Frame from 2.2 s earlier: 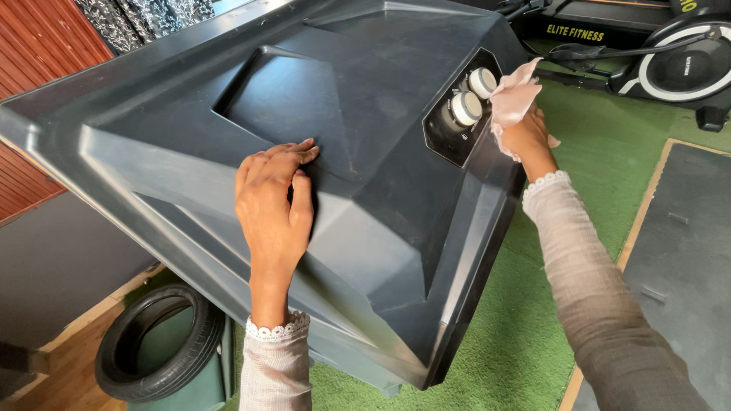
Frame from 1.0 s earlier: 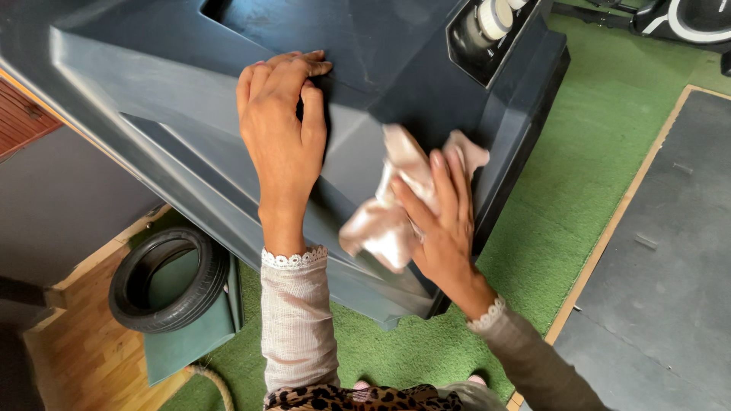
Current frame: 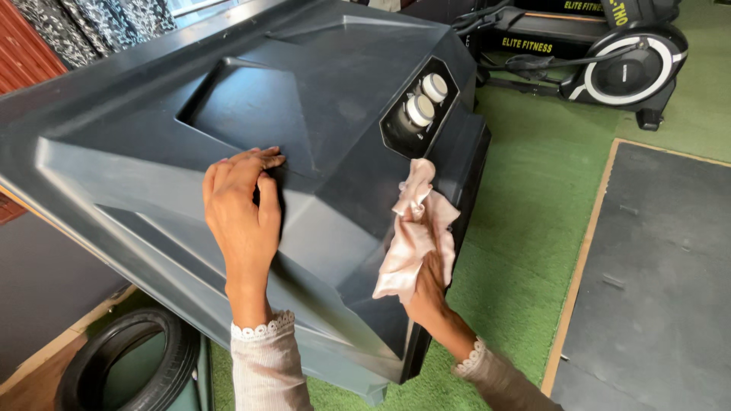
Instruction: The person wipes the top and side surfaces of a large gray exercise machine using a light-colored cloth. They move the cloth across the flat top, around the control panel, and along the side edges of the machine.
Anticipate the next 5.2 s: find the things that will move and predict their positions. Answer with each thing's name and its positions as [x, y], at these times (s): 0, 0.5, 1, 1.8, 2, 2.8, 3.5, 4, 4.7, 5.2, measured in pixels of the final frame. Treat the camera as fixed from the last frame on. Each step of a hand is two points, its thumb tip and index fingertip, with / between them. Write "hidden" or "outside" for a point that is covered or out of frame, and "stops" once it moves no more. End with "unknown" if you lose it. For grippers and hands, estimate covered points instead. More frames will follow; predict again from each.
light pink cloth: [417, 232] [375, 124] [319, 132] [385, 57] [396, 48] [362, 47] [300, 26] [167, 84] [234, 129] [236, 105]
left hand: [265, 172]/[276, 159] [262, 177]/[279, 166] [271, 172]/[271, 163] [223, 117]/[211, 116] [211, 121]/[197, 109] [213, 118]/[192, 110] [204, 105]/[197, 107] [192, 81]/[146, 53] [173, 66]/[151, 42] [208, 80]/[190, 61]
right hand: [383, 243]/[400, 201] [366, 143]/[353, 103] [342, 141]/[322, 117] [401, 72]/[383, 52] [391, 60]/[384, 44] [372, 67]/[345, 45] [289, 55]/[276, 41] [168, 129]/[148, 119] [251, 163]/[207, 160] [257, 111]/[214, 92]

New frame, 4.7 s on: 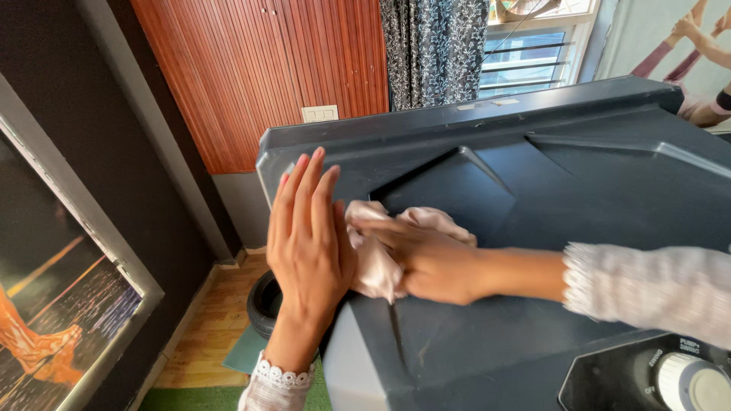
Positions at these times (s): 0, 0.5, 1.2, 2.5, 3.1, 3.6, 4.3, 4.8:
light pink cloth: [388, 245] [432, 199] [532, 141] [425, 213] [470, 157] [592, 254] [515, 211] [608, 279]
left hand: [339, 196]/[338, 168] [388, 196]/[388, 170] [386, 191]/[383, 184] [375, 181]/[384, 174] [389, 195]/[383, 177] [384, 197]/[386, 184] [385, 201]/[383, 185] [387, 213]/[388, 192]
right hand: [380, 287]/[347, 262] [448, 213]/[419, 181] [564, 165]/[566, 154] [407, 232]/[388, 219] [483, 173]/[468, 161] [628, 246]/[591, 235] [489, 206]/[477, 191] [590, 274]/[553, 233]

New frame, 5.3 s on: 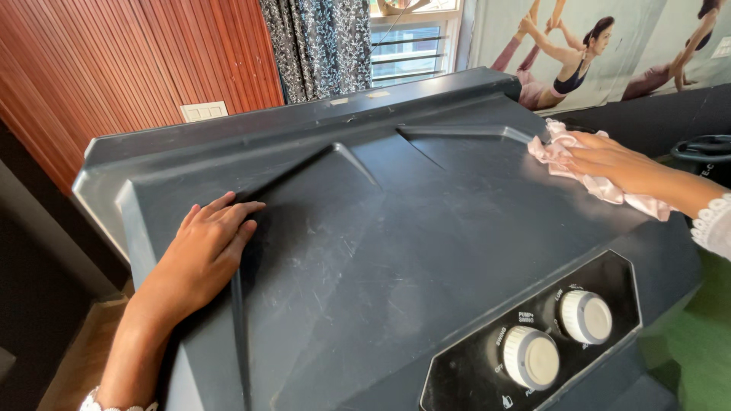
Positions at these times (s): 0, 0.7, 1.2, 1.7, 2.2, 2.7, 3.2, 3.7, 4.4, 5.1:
light pink cloth: [588, 167] [490, 145] [407, 150] [601, 196] [478, 148] [349, 168] [522, 213] [379, 226] [553, 177] [652, 204]
left hand: [248, 225]/[257, 208] [246, 225]/[257, 210] [243, 227]/[257, 211] [251, 233]/[264, 217] [246, 226]/[261, 214] [246, 222]/[254, 195] [257, 224]/[258, 199] [246, 208]/[253, 192] [264, 231]/[254, 206] [225, 243]/[238, 212]
right hand: [569, 157]/[554, 141] [459, 144]/[463, 140] [377, 139]/[384, 128] [559, 184]/[546, 162] [461, 125]/[448, 131] [318, 171]/[315, 162] [506, 221]/[485, 195] [385, 262]/[352, 242] [530, 185]/[516, 160] [652, 210]/[641, 176]

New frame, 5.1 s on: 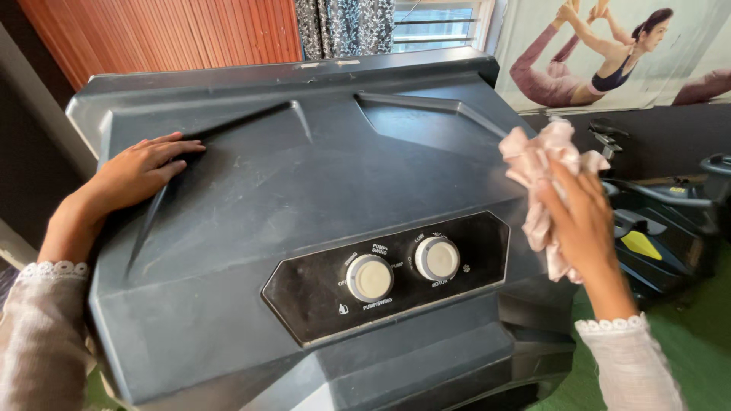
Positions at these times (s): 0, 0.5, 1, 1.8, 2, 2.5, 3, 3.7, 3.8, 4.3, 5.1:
light pink cloth: [551, 188] [473, 209] [481, 266] [389, 197] [409, 232] [528, 255] [337, 181] [233, 217] [239, 248] [278, 258] [482, 291]
left hand: [186, 165]/[204, 145] [176, 162]/[202, 144] [184, 161]/[210, 143] [189, 161]/[216, 146] [191, 160]/[217, 147] [194, 163]/[218, 149] stops
right hand: [545, 192]/[550, 162] [473, 239]/[465, 203] [467, 285]/[483, 239] [387, 237]/[394, 215] [393, 299]/[401, 271] [503, 291]/[519, 265] [326, 221]/[350, 206] [239, 254]/[222, 212] [226, 304]/[208, 257] [250, 322]/[271, 248] [458, 312]/[487, 277]

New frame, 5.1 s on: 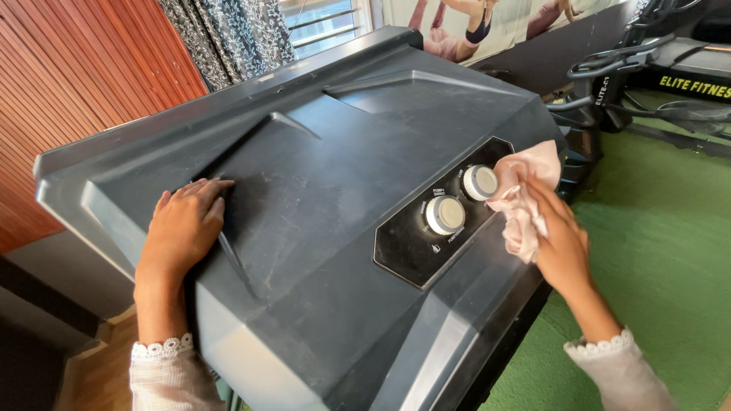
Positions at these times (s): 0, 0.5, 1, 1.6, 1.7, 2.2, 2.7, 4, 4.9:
light pink cloth: [525, 196] [501, 223] [390, 354] [326, 370] [347, 400] [270, 322] [435, 281] outside [427, 368]
left hand: [218, 197]/[227, 181] [224, 196]/[235, 181] [224, 198]/[237, 184] [225, 191]/[239, 175] [227, 191]/[241, 176] [224, 192]/[239, 176] [234, 277]/[233, 252] [263, 303]/[250, 267] [258, 310]/[245, 274]
right hand: [515, 222]/[523, 185] [503, 229]/[504, 211] [359, 377]/[381, 318] outside/[313, 356] outside/[335, 362] [242, 387]/[217, 337] [409, 320]/[426, 281] outside [388, 385]/[402, 353]

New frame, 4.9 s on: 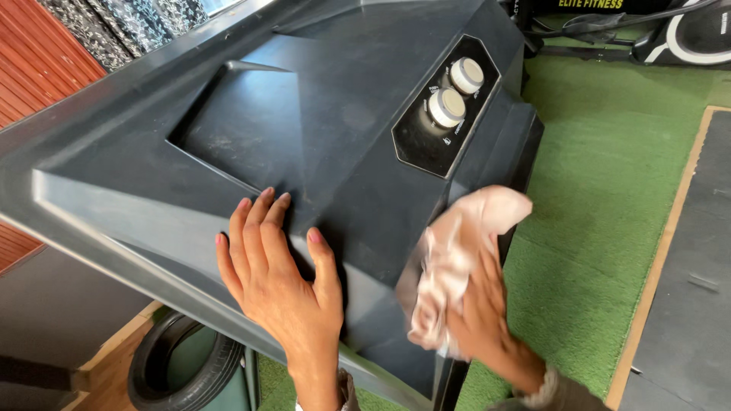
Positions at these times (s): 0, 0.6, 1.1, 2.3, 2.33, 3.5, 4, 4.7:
light pink cloth: [459, 260] [425, 212] [508, 91] [494, 201] [484, 207] [529, 65] [488, 12] [541, 66]
left hand: [313, 224]/[285, 197] [320, 218]/[293, 191] [318, 218]/[291, 193] [446, 208]/[431, 181] [443, 210]/[428, 183] [524, 163]/[506, 138] [528, 158]/[514, 138] [532, 167]/[520, 142]
right hand: [428, 288]/[434, 255] [405, 275]/[403, 193] [497, 114]/[515, 80] [534, 242]/[513, 217] [527, 251]/[508, 227] [521, 78]/[523, 71] [483, 24]/outside [536, 102]/[527, 84]

